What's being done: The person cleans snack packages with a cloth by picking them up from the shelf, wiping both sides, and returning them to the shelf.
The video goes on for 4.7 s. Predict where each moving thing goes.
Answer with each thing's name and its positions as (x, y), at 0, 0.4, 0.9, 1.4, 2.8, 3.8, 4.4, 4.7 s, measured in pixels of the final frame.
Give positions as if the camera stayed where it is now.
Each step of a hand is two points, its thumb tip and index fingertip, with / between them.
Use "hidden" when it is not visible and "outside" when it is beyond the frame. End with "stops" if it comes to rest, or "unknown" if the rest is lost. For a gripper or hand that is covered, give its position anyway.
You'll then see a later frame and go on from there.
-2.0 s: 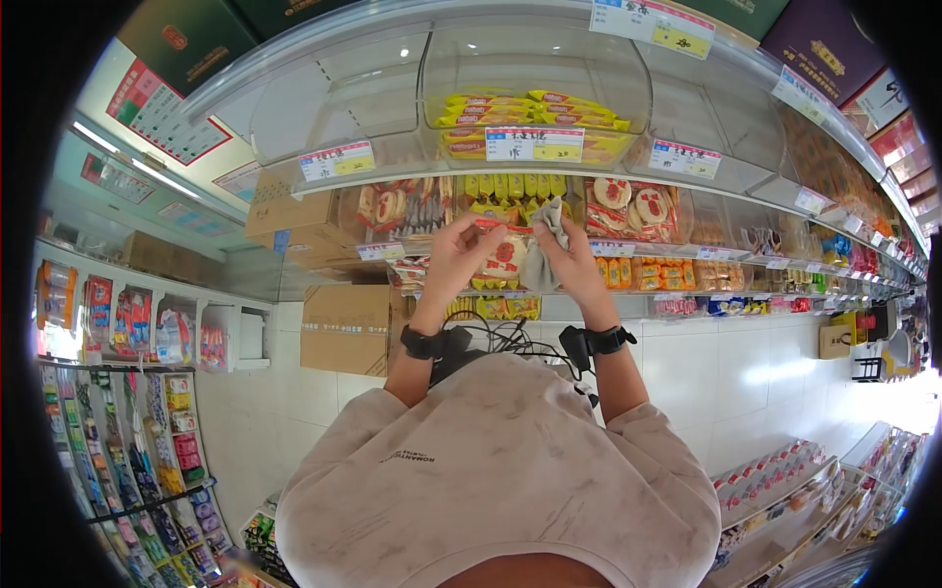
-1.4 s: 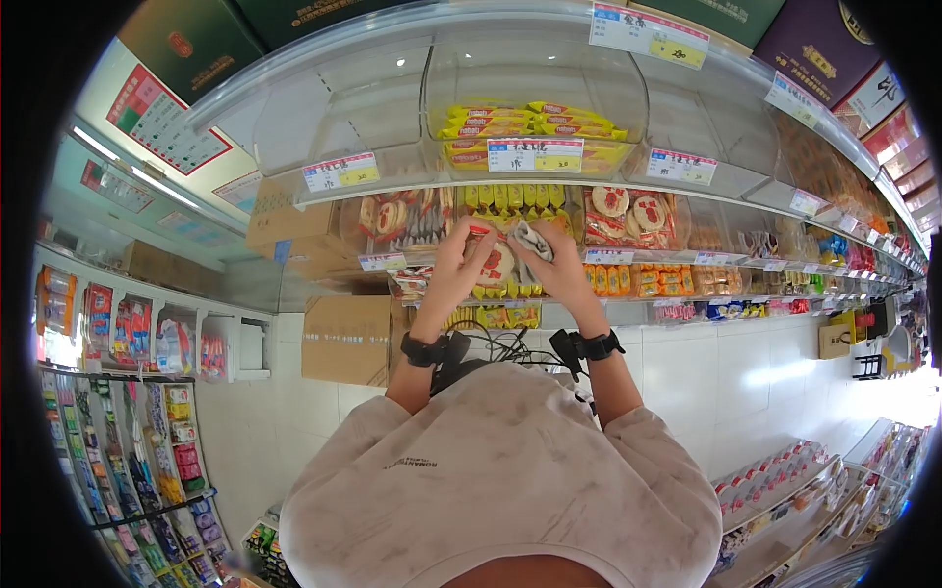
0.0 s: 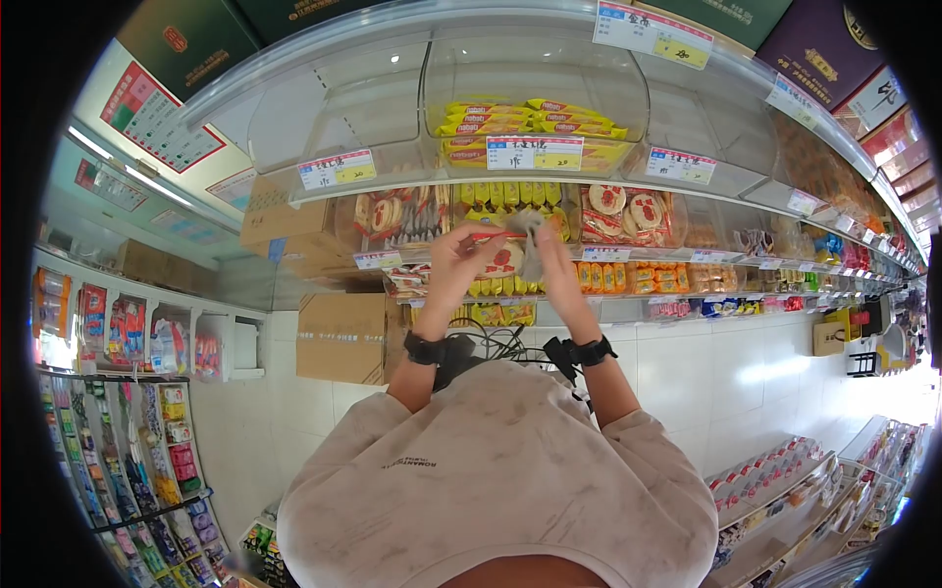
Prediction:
grey cleaning cloth: (530, 247) (550, 239) (553, 230) (510, 216) (453, 250) (573, 263) (653, 264) (688, 258)
red and clear rice cracker packet: (499, 256) (512, 265) (520, 237) (497, 251) (422, 255) (512, 237) (627, 272) (638, 236)
left hand: (500, 241)/(501, 232) (514, 244)/(515, 235) (498, 229)/(482, 200) (507, 234)/(515, 237) (401, 246)/(421, 250) (502, 232)/(500, 229) (620, 249)/(619, 261) (625, 223)/(624, 231)
right hand: (541, 233)/(539, 224) (531, 232)/(527, 236) (535, 241)/(533, 229) (501, 233)/(497, 208) (445, 221)/(434, 222) (573, 246)/(565, 242) (647, 263)/(644, 256) (693, 252)/(692, 240)

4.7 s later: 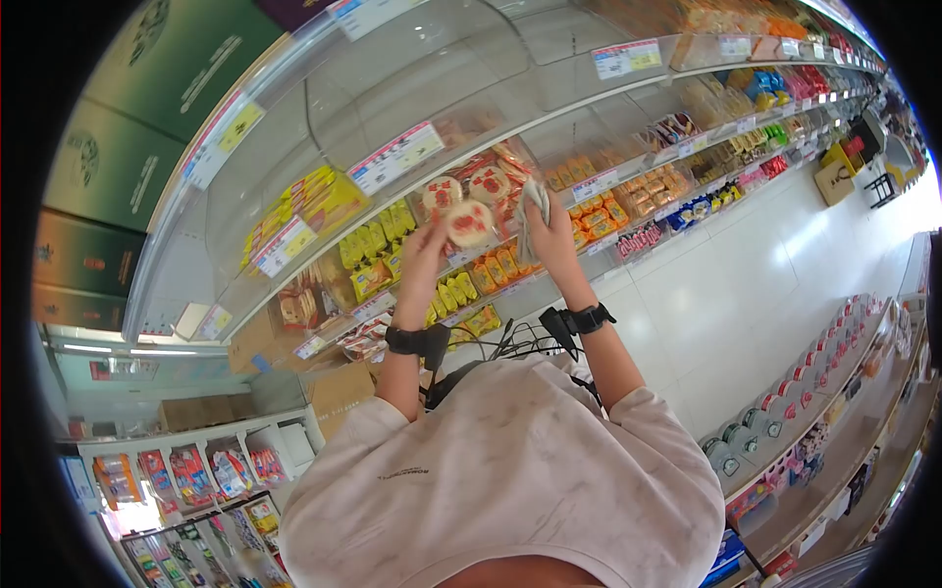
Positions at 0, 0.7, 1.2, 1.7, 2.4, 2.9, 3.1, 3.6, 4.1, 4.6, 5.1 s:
grey cleaning cloth: (531, 213) (452, 199) (411, 268) (356, 291) (353, 310) (359, 312) (361, 313) (377, 323) (361, 322) (366, 338) (360, 348)
red and clear rice cracker packet: (468, 223) (455, 193) hidden hidden hidden hidden hidden hidden hidden hidden hidden
left hand: (441, 222)/(451, 227) (446, 221)/(439, 208) (395, 268)/(391, 260) (322, 299)/(325, 285) (335, 313)/(340, 299) (325, 304)/(337, 292) (346, 312)/(352, 304) (348, 314)/(356, 309) (335, 312)/(334, 313) (324, 317)/(331, 312) (320, 329)/(329, 316)
right hand: (530, 204)/(530, 190) (464, 202)/(461, 173) (434, 223)/(408, 232) (387, 282)/(385, 271) (380, 336)/(375, 272) (390, 301)/(392, 282) (390, 331)/(385, 300) (406, 317)/(406, 307) (401, 333)/(392, 307) (401, 349)/(400, 336) (394, 356)/(380, 319)

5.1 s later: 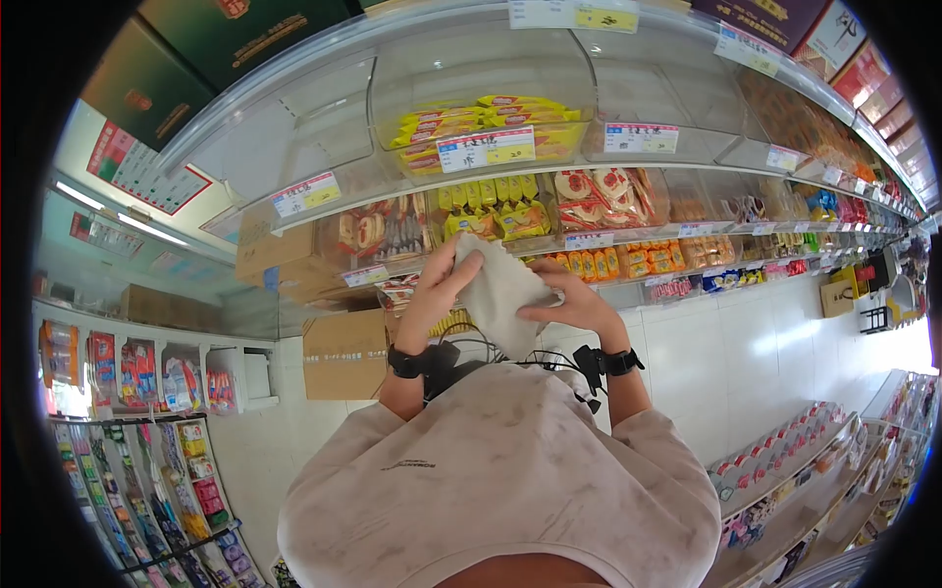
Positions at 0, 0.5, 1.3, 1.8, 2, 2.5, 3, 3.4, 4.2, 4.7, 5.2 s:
grey cleaning cloth: (502, 293) (462, 271) (414, 303) (411, 264) (402, 239) (406, 235) (438, 248) (458, 252) (404, 254) (407, 280) (403, 282)
red and clear rice cracker packet: hidden (364, 234) (364, 234) (368, 227) (370, 228) (372, 231) (404, 266) (420, 256) (381, 271) (376, 279) (389, 249)
left hand: (480, 255)/(487, 245) (417, 267)/(425, 256) (388, 285)/(384, 261) (380, 233)/(365, 222) (380, 236)/(364, 225) (388, 249)/(377, 224) (399, 271)/(400, 259) (413, 269)/(408, 251) (368, 260)/(392, 256) (345, 263)/(372, 256) (383, 252)/(405, 255)
right hand: (527, 313)/(523, 270) (521, 310)/(505, 291) (419, 294)/(420, 279) (410, 265)/(421, 252) (397, 243)/(410, 217) (400, 205)/(385, 203) (417, 252)/(420, 248) (466, 213)/(444, 221) (399, 239)/(400, 227) (393, 274)/(400, 273) (441, 305)/(398, 269)

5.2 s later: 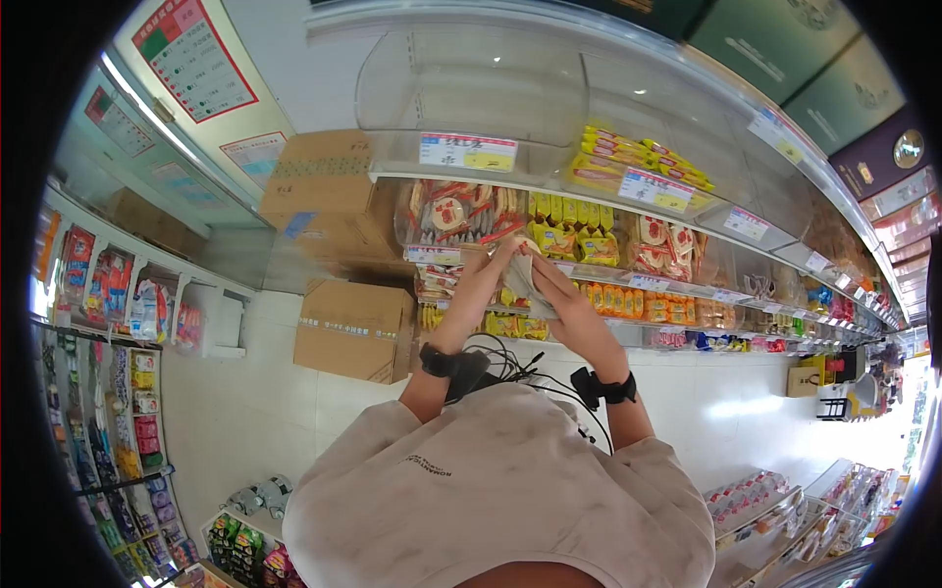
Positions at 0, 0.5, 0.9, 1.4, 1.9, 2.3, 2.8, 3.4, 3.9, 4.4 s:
grey cleaning cloth: (525, 279) (631, 298) (663, 301) (641, 323) (612, 253) (598, 259) (657, 306) (706, 314) (699, 285) (693, 274)
red and clear rice cracker packet: (505, 240) (596, 275) (644, 281) (638, 295) (606, 275) (603, 298) (654, 322) (713, 292) (712, 249) (706, 245)
left hand: (504, 241)/(513, 250) (580, 264)/(576, 270) (635, 286)/(627, 270) (633, 286)/(632, 269) (597, 263)/(602, 269) (609, 298)/(605, 285) (636, 326)/(634, 306) (697, 289)/(692, 276) (694, 245)/(684, 225) (694, 246)/(691, 224)
right hand: (554, 311)/(531, 265) (616, 294)/(606, 297) (661, 293)/(652, 292) (633, 309)/(621, 303) (604, 281)/(618, 251) (598, 288)/(597, 261) (637, 308)/(641, 295) (702, 308)/(689, 309) (708, 261)/(695, 262) (704, 249)/(695, 243)

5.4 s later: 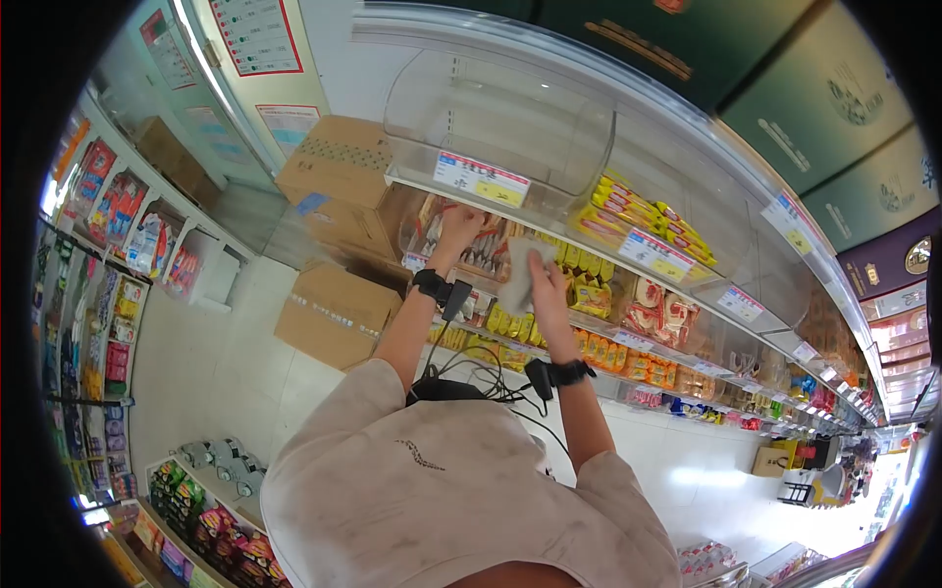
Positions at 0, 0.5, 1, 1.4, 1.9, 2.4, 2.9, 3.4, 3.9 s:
grey cleaning cloth: (523, 273) (472, 236) (491, 255) (545, 305) (584, 349) (598, 332) (602, 338) (614, 336) (628, 329)
red and clear rice cracker packet: hidden hidden hidden (477, 238) (488, 248) (541, 283) (562, 350) (583, 354) (604, 352)
left hand: (482, 216)/(481, 210) (466, 235)/(472, 236) (472, 231)/(479, 225) (490, 244)/(488, 227) (509, 252)/(496, 233) (542, 271)/(540, 250) (575, 313)/(571, 323) (597, 326)/(590, 329) (620, 340)/(615, 329)
right hand: (535, 257)/(534, 265) (474, 216)/(487, 211) (492, 240)/(498, 243) (552, 287)/(551, 289) (596, 338)/(586, 341) (616, 330)/(601, 323) (593, 342)/(594, 332) (612, 336)/(600, 337) (622, 347)/(626, 329)

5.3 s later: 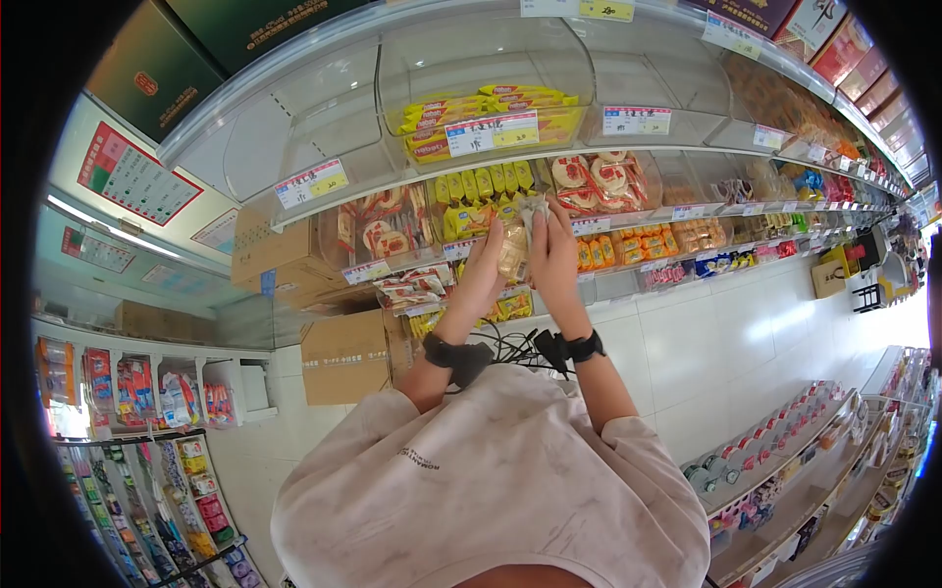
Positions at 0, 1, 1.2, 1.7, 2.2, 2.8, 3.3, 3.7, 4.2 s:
grey cleaning cloth: (533, 216) (549, 233) (493, 258) (545, 252) (567, 261) (563, 256) (595, 240) (559, 254) (572, 313)
red and clear rice cracker packet: (511, 250) (517, 224) (486, 234) (513, 247) (514, 238) (529, 257) (549, 259) (544, 266) (562, 259)
left hand: (491, 218)/(522, 221) (484, 214)/(505, 226) (471, 216)/(500, 221) (489, 222)/(500, 241) (518, 233)/(508, 213) (545, 264)/(536, 240) (559, 255)/(553, 232) (534, 232)/(558, 235) (527, 242)/(563, 234)
right hand: (534, 222)/(535, 202) (533, 236)/(537, 216) (492, 268)/(503, 224) (537, 232)/(525, 233) (546, 248)/(543, 246) (548, 252)/(553, 239) (581, 236)/(574, 235) (555, 252)/(565, 213) (558, 305)/(551, 262)

